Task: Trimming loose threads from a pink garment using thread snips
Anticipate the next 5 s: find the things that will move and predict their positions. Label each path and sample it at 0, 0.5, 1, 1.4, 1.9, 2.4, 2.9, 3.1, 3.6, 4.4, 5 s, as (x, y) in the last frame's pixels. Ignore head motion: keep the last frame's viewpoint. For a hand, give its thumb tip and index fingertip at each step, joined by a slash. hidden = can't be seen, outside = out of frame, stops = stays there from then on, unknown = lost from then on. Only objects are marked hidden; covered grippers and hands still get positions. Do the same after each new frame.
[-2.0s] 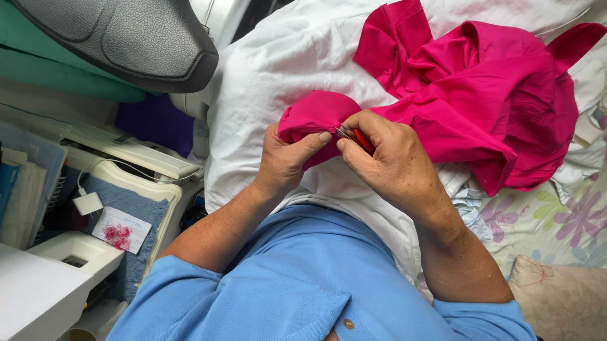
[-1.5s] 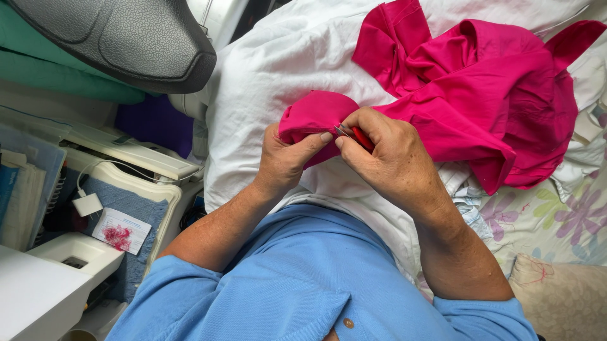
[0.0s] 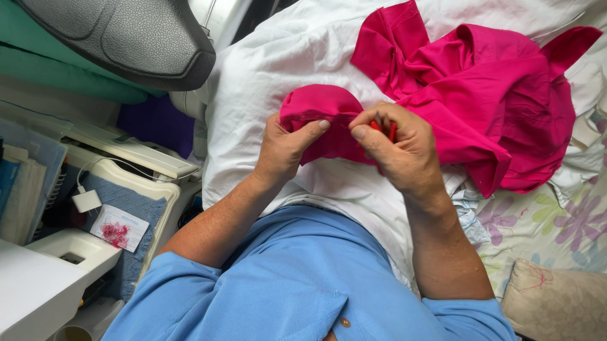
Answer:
pink garment: (463, 106) (483, 112) (477, 102) (459, 94) (449, 100) (440, 101) stops
red thread snips: (384, 130) (568, 198) (526, 235) (421, 119) (356, 101) (356, 102) (354, 103) (351, 105) (352, 108) (339, 136) (337, 136)
left hand: (329, 122)/(323, 113) (302, 83)/(302, 75) (301, 81)/(300, 67) (307, 101)/(306, 91) (292, 101)/(294, 94) (299, 109)/(301, 102) (291, 104)/(287, 105) (302, 115)/(293, 110) (300, 112)/(296, 114) (300, 120)/(299, 102) (303, 122)/(305, 105)
right hand: (356, 129)/(355, 126) (554, 182)/(547, 190) (514, 232)/(524, 236) (397, 117)/(397, 97) (320, 106)/(315, 97) (325, 108)/(329, 106) (325, 109)/(328, 110) (323, 110)/(325, 112) (322, 114)/(323, 113) (322, 146)/(329, 139) (323, 147)/(331, 151)

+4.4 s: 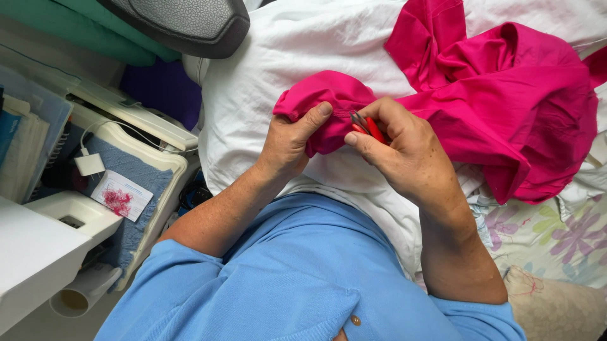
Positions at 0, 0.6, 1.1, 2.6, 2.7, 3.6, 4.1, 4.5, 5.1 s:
pink garment: (479, 99) (481, 103) (482, 104) (492, 108) (495, 107) (498, 104) (496, 104) (492, 106) (495, 111)
left hand: (329, 106)/(330, 88) (331, 108)/(335, 92) (331, 108)/(333, 93) (338, 105)/(339, 104) (339, 106)/(340, 105) (343, 107)/(336, 94) (337, 105)/(338, 96) (339, 103)/(342, 96) (346, 104)/(348, 96)
right hand: (350, 137)/(357, 131) (350, 138)/(358, 144) (351, 138)/(355, 144) (348, 135)/(348, 123) (346, 131)/(349, 114) (350, 134)/(348, 119) (359, 130)/(355, 119) stops

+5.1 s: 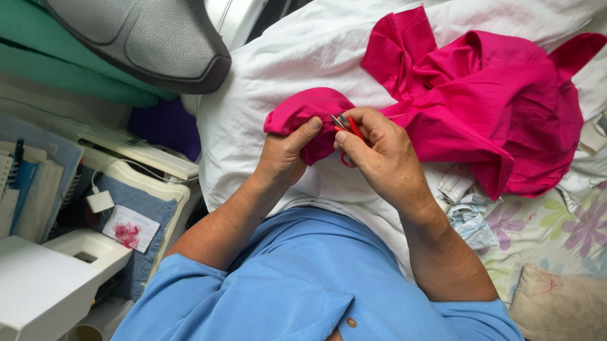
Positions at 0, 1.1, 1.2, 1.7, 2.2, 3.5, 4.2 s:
pink garment: (463, 106) (476, 118) (475, 117) (471, 110) (458, 105) stops
red thread snips: (350, 130) (362, 145) (367, 151) (374, 120) (377, 117) (358, 131) (354, 141)
left hand: (324, 116)/(326, 108) (342, 129)/(341, 116) (337, 127)/(335, 116) (329, 114)/(328, 100) (324, 109)/(323, 101) (328, 114)/(330, 106) (334, 116)/(334, 109)
right hand: (336, 137)/(329, 127) (354, 132)/(355, 101) (366, 130)/(353, 103) (354, 126)/(359, 102) (363, 118)/(367, 94) (346, 134)/(345, 123) (344, 133)/(347, 114)

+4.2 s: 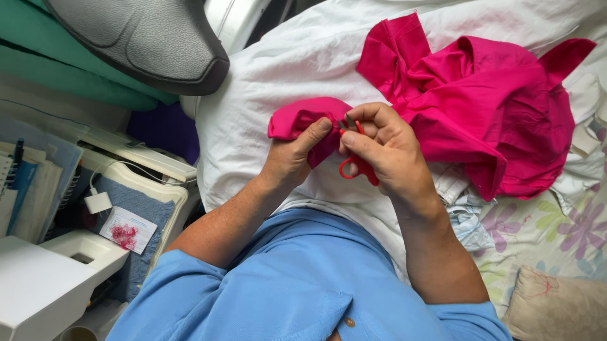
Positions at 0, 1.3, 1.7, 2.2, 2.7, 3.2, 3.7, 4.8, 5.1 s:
red thread snips: (356, 144) (360, 138) (360, 138) (362, 139) (362, 138) (361, 138) (359, 150) (383, 123) (387, 122)
left hand: (336, 120)/(335, 113) (322, 116)/(325, 109) (321, 118)/(325, 109) (321, 121)/(325, 110) (323, 121)/(327, 111) (328, 124)/(331, 116) (331, 128)/(331, 121) (336, 128)/(333, 117) (326, 118)/(332, 114)
right hand: (345, 135)/(348, 117) (348, 142)/(346, 128) (349, 142)/(347, 127) (349, 140)/(349, 127) (349, 138)/(350, 125) (347, 140)/(350, 120) (350, 144)/(351, 125) (366, 127)/(378, 109) (369, 125)/(381, 107)

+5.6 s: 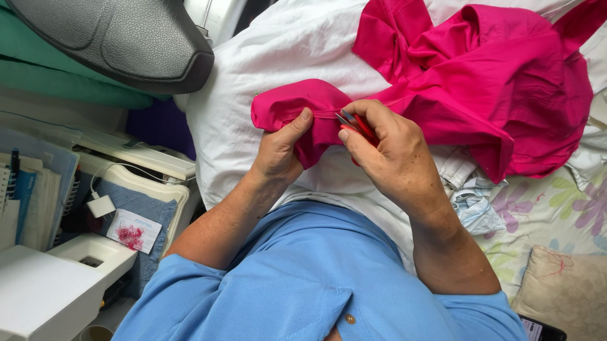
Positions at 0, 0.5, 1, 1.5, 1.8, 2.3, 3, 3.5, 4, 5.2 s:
red thread snips: (358, 127) (357, 128) (357, 129) (355, 130) (356, 132) (360, 131) (360, 130) (359, 133) (368, 133) (377, 112)
left hand: (312, 110)/(322, 102) (313, 113)/(323, 105) (313, 115)/(323, 107) (316, 118)/(324, 111) (317, 119)/(323, 114) (320, 118)/(327, 114) (320, 120)/(325, 114) (331, 125)/(331, 122) (330, 124)/(331, 122) (317, 110)/(316, 100)
right hand: (344, 131)/(345, 112) (343, 131)/(342, 113) (340, 131)/(341, 114) (341, 131)/(341, 117) (341, 131)/(341, 117) (344, 134)/(344, 119) (346, 131)/(343, 112) (345, 133)/(348, 113) (354, 129)/(357, 107) (357, 121)/(365, 96)

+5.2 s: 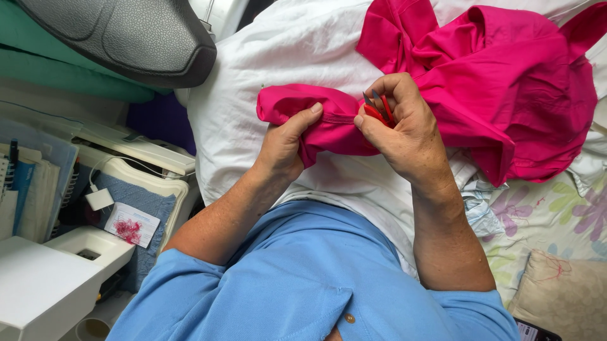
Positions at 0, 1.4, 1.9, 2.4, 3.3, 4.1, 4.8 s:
red thread snips: (380, 111) (349, 120) (351, 119) (351, 118) (348, 120) (357, 130) (357, 128)
left hand: (319, 107)/(319, 98) (309, 100)/(307, 93) (308, 102)/(306, 93) (310, 104)/(310, 93) (320, 109)/(321, 101) (313, 107)/(315, 97) (315, 108)/(316, 100)
right hand: (360, 120)/(369, 95) (336, 124)/(335, 111) (338, 123)/(337, 110) (338, 121)/(339, 105) (343, 127)/(349, 74) (342, 133)/(344, 118) (343, 132)/(345, 118)

